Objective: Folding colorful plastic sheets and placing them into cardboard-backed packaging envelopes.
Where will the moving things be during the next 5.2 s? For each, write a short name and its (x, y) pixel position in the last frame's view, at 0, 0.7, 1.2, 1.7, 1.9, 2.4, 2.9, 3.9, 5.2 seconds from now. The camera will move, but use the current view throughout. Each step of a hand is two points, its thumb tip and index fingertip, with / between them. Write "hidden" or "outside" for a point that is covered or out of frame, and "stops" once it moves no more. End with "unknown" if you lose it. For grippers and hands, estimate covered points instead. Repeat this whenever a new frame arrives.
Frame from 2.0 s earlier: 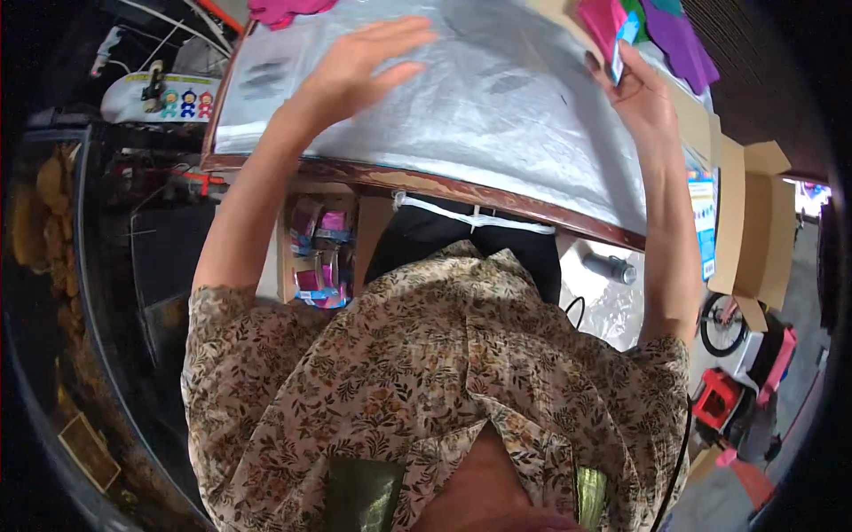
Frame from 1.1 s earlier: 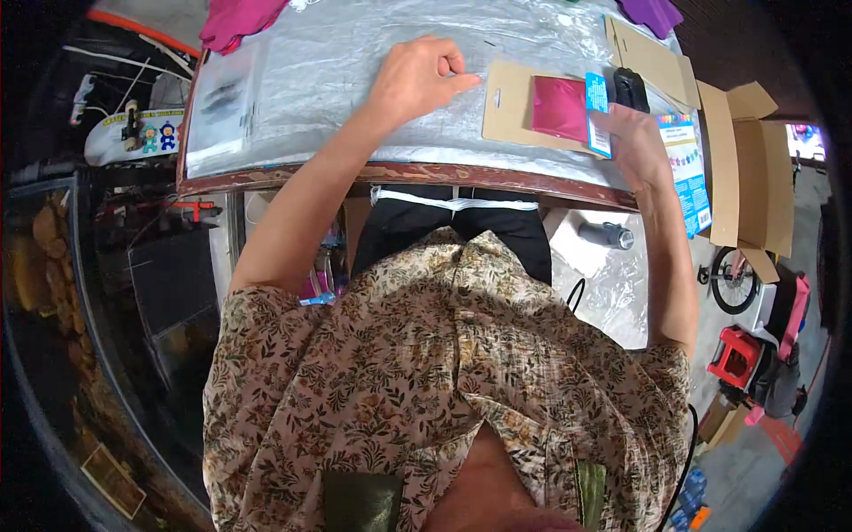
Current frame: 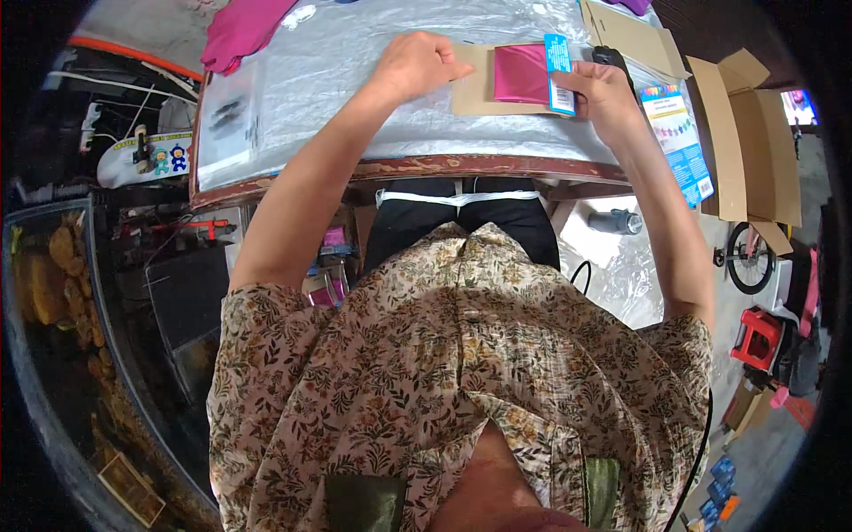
clear packet with pink sheet, cardboard backing and blue label: (514, 77) (508, 76) (500, 75) (477, 75) (474, 73) (460, 76) (449, 74) (450, 26) (426, 37)
left hand: (469, 73)/(440, 73) (450, 77)/(435, 70) (453, 78)/(433, 74) (444, 87)/(426, 85) (440, 88)/(421, 83) (433, 90)/(417, 86) (428, 91)/(419, 87) (365, 90)/(302, 58) (457, 96)/(456, 77)
right hand: (551, 75)/(548, 76) (546, 80)/(545, 80) (537, 80)/(536, 76) (511, 78)/(512, 77) (508, 76)/(509, 75) (491, 81)/(494, 84) (479, 67)/(486, 78) (499, 61)/(490, 55) (481, 85)/(492, 66)

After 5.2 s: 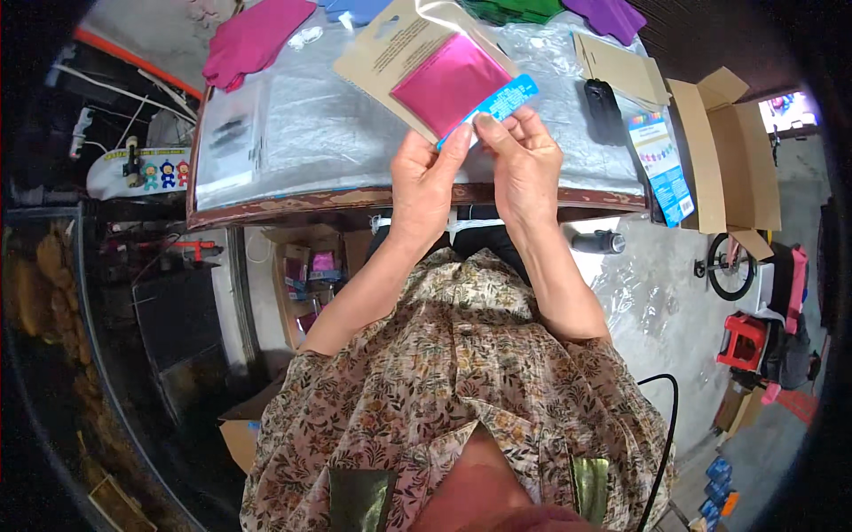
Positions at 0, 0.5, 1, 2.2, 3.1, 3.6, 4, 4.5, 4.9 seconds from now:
clear packet with pink sheet, cardboard backing and blue label: (435, 72) (427, 78) (437, 86) (457, 77) (444, 70) (446, 61) (459, 60) (470, 73) (489, 92)
left hand: (462, 129)/(461, 111) (441, 134)/(446, 114) (443, 135)/(447, 130) (445, 135)/(467, 129) (429, 130)/(460, 134) (453, 131)/(470, 127) (472, 153)/(480, 142) (370, 66)/(392, 77) (412, 78)/(408, 42)
right hand: (483, 120)/(492, 101) (519, 106)/(506, 85) (522, 116)/(512, 110) (539, 106)/(537, 111) (520, 100)/(518, 97) (503, 112)/(496, 111) (516, 119)/(508, 116) (550, 120)/(543, 115) (568, 122)/(563, 113)

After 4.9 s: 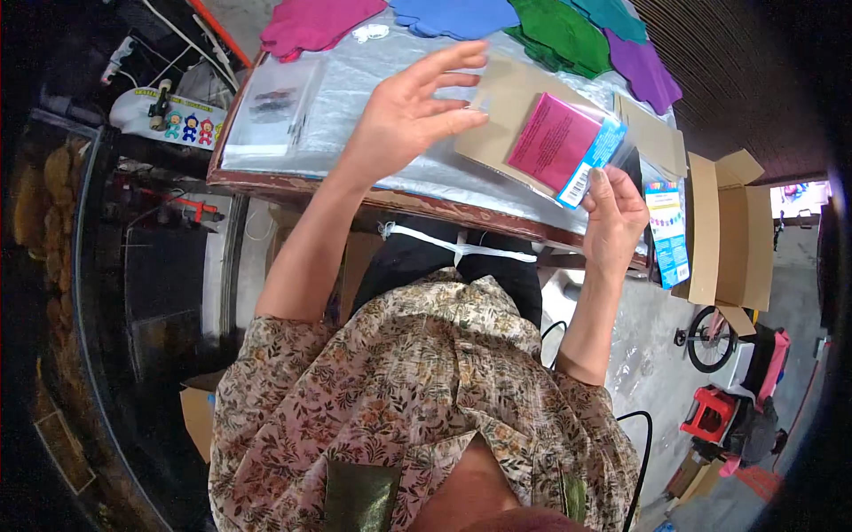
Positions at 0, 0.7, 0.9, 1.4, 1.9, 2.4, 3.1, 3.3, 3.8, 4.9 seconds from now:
clear packet with pink sheet, cardboard backing and blue label: (541, 133) (538, 141) (530, 140) (512, 136) (515, 91) (507, 97) (449, 139) (426, 118) (433, 117) (453, 134)
left hand: (481, 101)/(483, 67) (479, 153)/(489, 78) (477, 154)/(482, 76) (519, 105)/(510, 104) (493, 54)/(499, 65) (497, 71)/(498, 82) (493, 123)/(470, 105) (493, 147)/(466, 125) (482, 132)/(474, 126) (484, 161)/(484, 119)
right hand: (600, 175)/(596, 167) (599, 174)/(595, 167) (591, 172)/(589, 165) (586, 103)/(575, 104) (563, 83)/(561, 88) (551, 82)/(553, 88) (663, 169)/(663, 160) (665, 167)/(664, 163) (544, 160)/(543, 150) (511, 122)/(515, 116)

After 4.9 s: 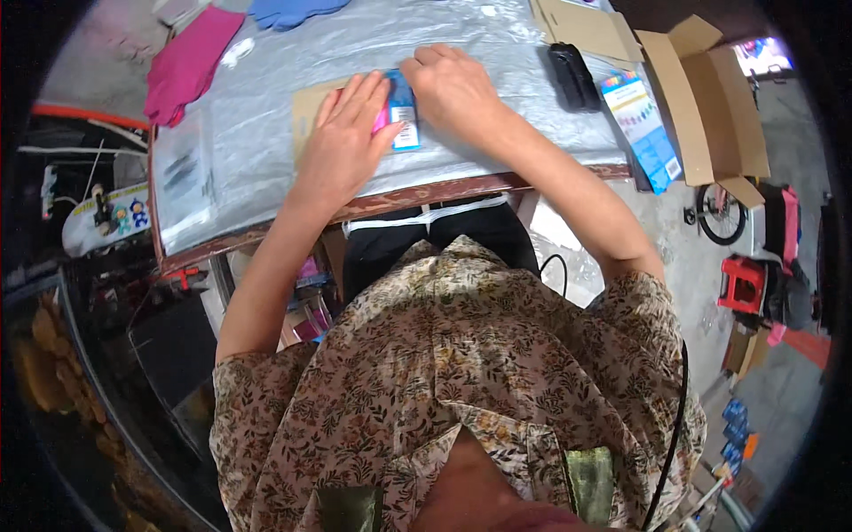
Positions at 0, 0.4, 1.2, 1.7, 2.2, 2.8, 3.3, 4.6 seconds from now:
clear packet with pink sheet, cardboard backing and blue label: (359, 114) (357, 118) (355, 122) (356, 119) (356, 119) (359, 120) (382, 72) (420, 164)
left hand: (402, 128)/(385, 84) (399, 130)/(382, 86) (401, 131)/(381, 86) (408, 129)/(388, 86) (407, 130)/(388, 87) (384, 89)/(366, 54) (364, 22)/(374, 36) (362, 95)/(394, 89)
right hand: (417, 74)/(419, 65) (606, 55)/(607, 49) (518, 65)/(512, 58) (475, 75)/(473, 73) (455, 69)/(454, 69) (623, 55)/(618, 51) (471, 67)/(466, 76) (469, 78)/(458, 79)

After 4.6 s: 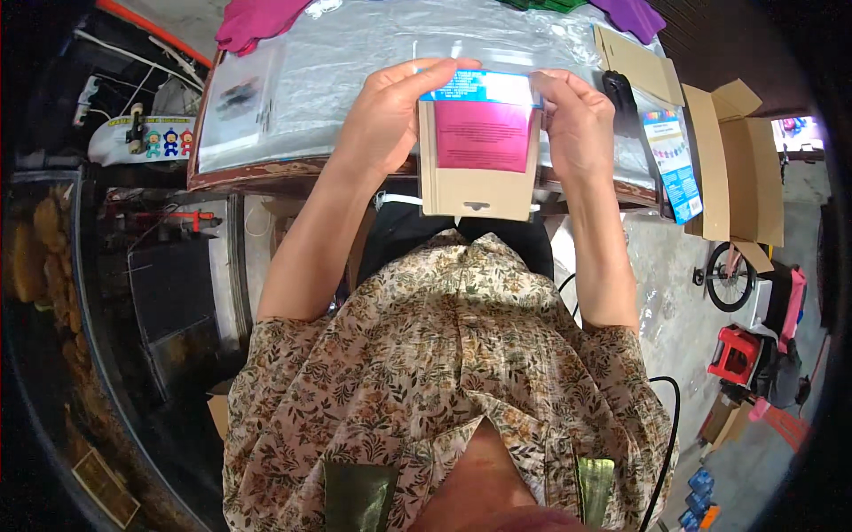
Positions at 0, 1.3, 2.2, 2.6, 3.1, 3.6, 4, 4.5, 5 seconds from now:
clear packet with pink sheet, cardboard backing and blue label: (481, 140) (483, 164) (475, 181) (473, 184) (461, 109) (463, 89) (476, 94) (508, 130) (481, 116)
left hand: (450, 63)/(475, 68) (471, 101)/(480, 102) (490, 130)/(494, 125) (494, 138)/(498, 134) (451, 43)/(463, 41) (454, 26)/(464, 24) (465, 26)/(474, 24) (510, 67)/(516, 59) (469, 51)/(471, 57)
right hand: (539, 78)/(529, 77) (520, 102)/(516, 100) (514, 125)/(509, 111) (517, 114)/(517, 107) (744, 198)/(741, 184) (644, 297)/(654, 292) (609, 270)/(607, 267) (575, 91)/(565, 86) (524, 122)/(518, 126)

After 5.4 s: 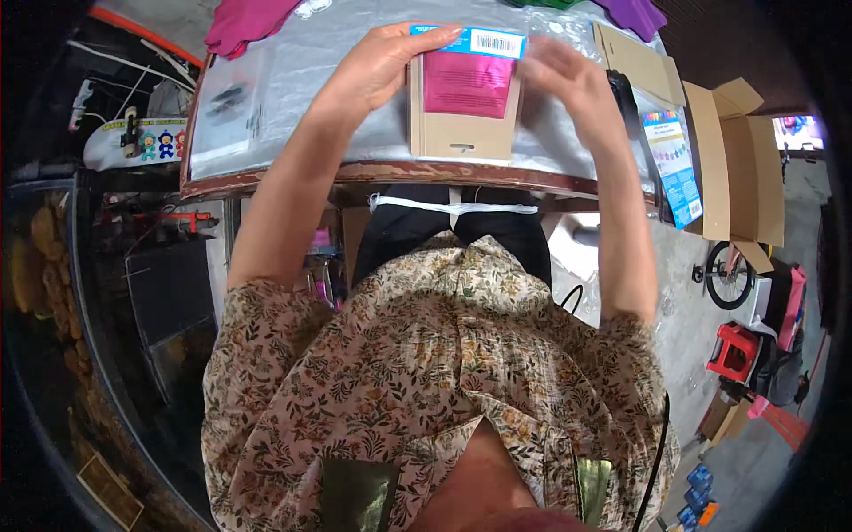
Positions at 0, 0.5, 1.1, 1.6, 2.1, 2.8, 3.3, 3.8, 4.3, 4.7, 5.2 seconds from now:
clear packet with pink sheet, cardboard backing and blue label: (466, 90) (454, 103) (458, 108) (460, 106) (460, 102) (461, 77) (465, 91) (472, 97) (467, 78) (459, 56) (450, 82)
left hand: (451, 29)/(462, 35) (434, 55)/(434, 42) (411, 70)/(430, 55) (400, 89)/(421, 69) (413, 101)/(397, 67) (419, 94)/(420, 77) (426, 106)/(428, 94) (439, 114)/(439, 98) (411, 65)/(424, 67) (395, 38)/(412, 50) (382, 98)/(399, 108)
right hand: (525, 67)/(521, 61) (485, 59)/(482, 50) (494, 71)/(484, 59) (484, 96)/(473, 60) (516, 114)/(511, 94) (515, 95)/(515, 85) (520, 102)/(514, 97) (516, 111)/(506, 112) (530, 73)/(521, 90) (515, 44)/(502, 58) (511, 91)/(496, 92)

